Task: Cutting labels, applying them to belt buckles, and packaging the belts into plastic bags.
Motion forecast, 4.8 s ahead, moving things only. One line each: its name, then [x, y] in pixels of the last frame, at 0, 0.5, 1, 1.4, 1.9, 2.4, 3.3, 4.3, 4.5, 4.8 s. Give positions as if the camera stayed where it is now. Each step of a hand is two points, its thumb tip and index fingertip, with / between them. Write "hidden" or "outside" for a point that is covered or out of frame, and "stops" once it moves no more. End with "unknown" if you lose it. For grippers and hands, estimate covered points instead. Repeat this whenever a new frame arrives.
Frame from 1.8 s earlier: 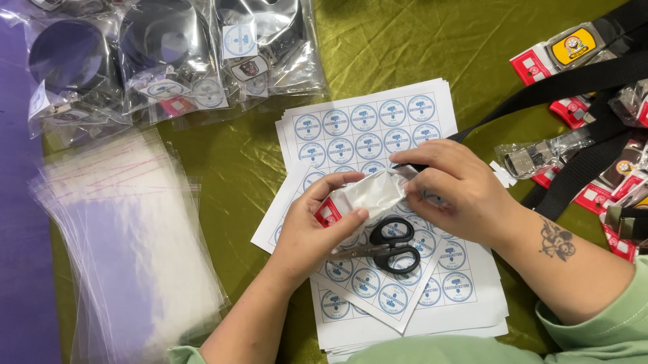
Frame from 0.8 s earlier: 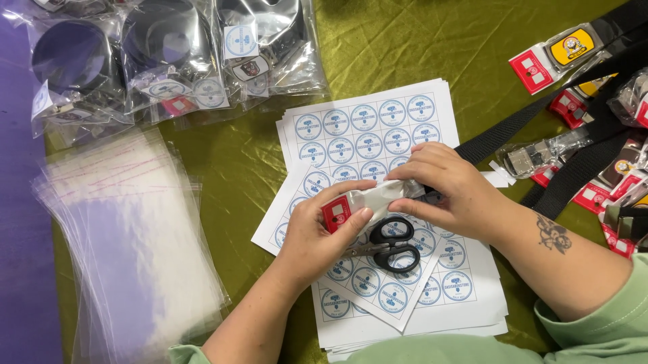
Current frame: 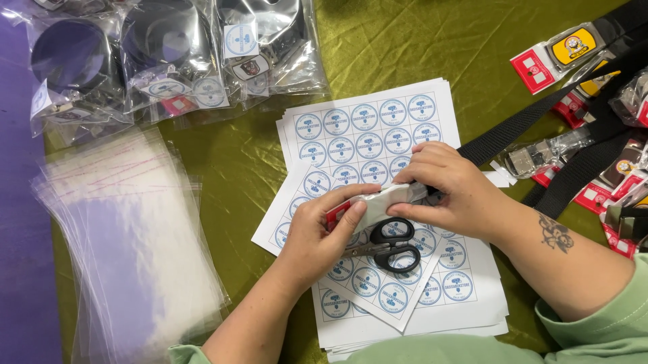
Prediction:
black belt with wrapped buckle and red tag: [407, 192] [408, 186] [402, 184] [396, 181] [400, 184] [399, 184] [387, 178] [392, 201] [391, 205] [387, 218]
left hand: [362, 205]/[371, 188] [354, 199]/[364, 183] [344, 190]/[352, 175] [334, 197]/[351, 164] [363, 210]/[352, 179] [358, 202]/[349, 178] [275, 182]/[267, 162] [386, 230]/[397, 212] [381, 224]/[395, 206] [378, 223]/[387, 210]
right hand: [388, 207]/[393, 181] [390, 203]/[385, 171] [392, 196]/[381, 162] [397, 187]/[386, 170] [410, 183]/[403, 185] [403, 187]/[401, 184] [404, 182]/[398, 178] [392, 201]/[388, 198] [388, 207]/[387, 205] [385, 217]/[386, 217]

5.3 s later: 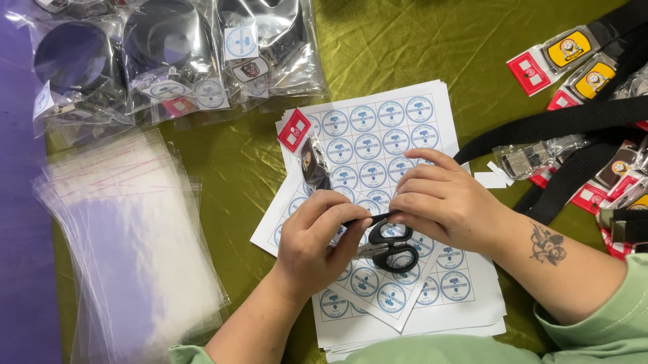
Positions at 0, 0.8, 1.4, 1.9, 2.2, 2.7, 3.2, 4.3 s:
black belt with wrapped buckle and red tag: [381, 217] [374, 188] [376, 188] [383, 211] [381, 214] [370, 205] [367, 173] [376, 208]
left hand: [363, 213]/[368, 214] [278, 189]/[279, 183] [312, 189]/[309, 175] [367, 208]/[370, 202] [368, 212]/[363, 210] [328, 204]/[330, 208] [301, 180]/[304, 189] [350, 214]/[350, 218]
right hand: [387, 212]/[386, 209] [410, 188]/[415, 184] [411, 184]/[416, 185] [398, 212]/[406, 206] [392, 217]/[401, 207] [401, 202]/[410, 195] [413, 175]/[420, 174] [398, 201]/[405, 195]

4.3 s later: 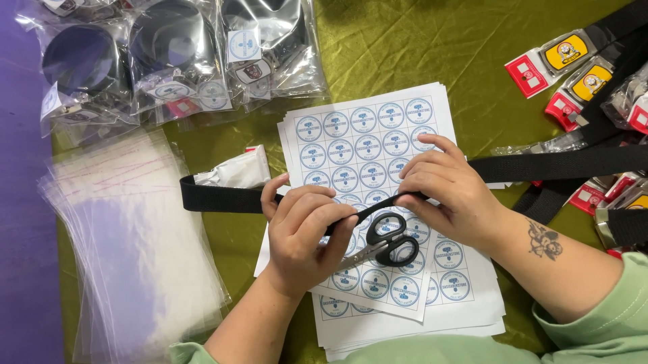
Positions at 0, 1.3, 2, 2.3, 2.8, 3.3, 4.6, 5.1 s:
left hand: [349, 213]/[349, 217] [363, 205]/[362, 201] stops
right hand: [397, 201]/[403, 195] [387, 204]/[387, 201] [388, 203]/[389, 198] [388, 202]/[389, 197] [388, 199]/[387, 194] stops

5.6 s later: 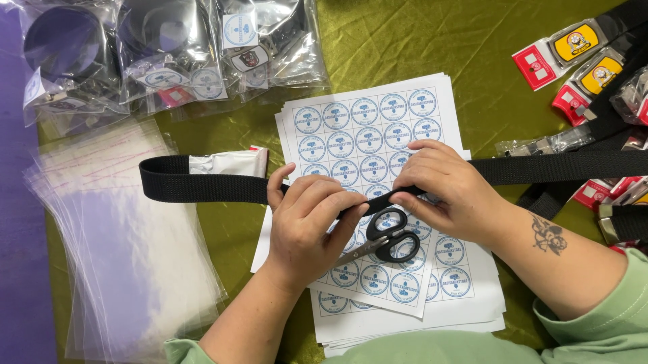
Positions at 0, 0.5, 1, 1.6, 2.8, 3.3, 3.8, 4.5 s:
left hand: [363, 201]/[364, 201] [361, 198]/[362, 198] [377, 212]/[377, 207] [357, 212]/[354, 216] [350, 199]/[346, 200] [361, 200]/[361, 201] [369, 204]/[369, 203] [353, 202]/[351, 205]
right hand: [390, 193]/[390, 186] [391, 191]/[390, 186] [385, 210]/[386, 207] [391, 200]/[389, 194] [401, 184]/[400, 182] [393, 194]/[390, 190] [390, 198]/[387, 194] [392, 195]/[391, 188]

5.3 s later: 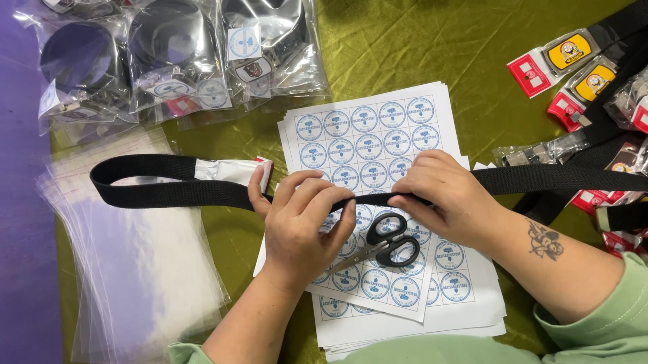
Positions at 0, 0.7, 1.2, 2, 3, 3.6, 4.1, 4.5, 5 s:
left hand: [351, 198]/[350, 196] [364, 207]/[365, 205] [364, 208]/[365, 208] [359, 205]/[357, 208] [349, 206]/[347, 206] [365, 207]/[362, 205] stops

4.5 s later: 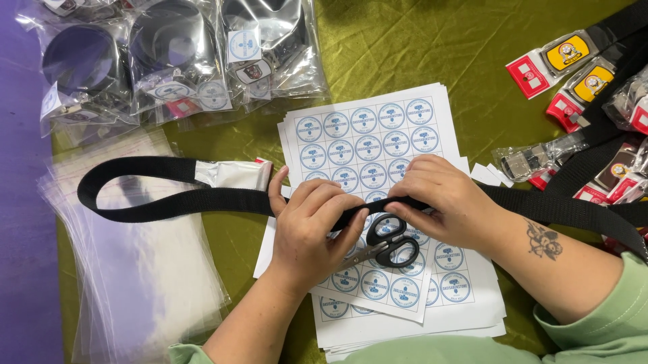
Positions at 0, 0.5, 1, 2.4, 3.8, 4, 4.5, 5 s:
black belt with wrapped buckle and red tag: [375, 206] [375, 206] [373, 206] [243, 198] [209, 203] [219, 207] [221, 203] [216, 199]
left hand: [364, 207]/[362, 206] [364, 207]/[362, 206] [364, 207]/[362, 206] [346, 196]/[343, 200] [329, 198]/[326, 201] [352, 210]/[346, 221] [364, 221]/[356, 224] [352, 220]/[348, 224]
right hand: [388, 201]/[386, 195] [388, 200]/[385, 194] [387, 200]/[385, 194] [390, 204]/[392, 197] [403, 181]/[384, 183] [391, 198]/[374, 202] [385, 219]/[379, 213] [389, 211]/[383, 205]

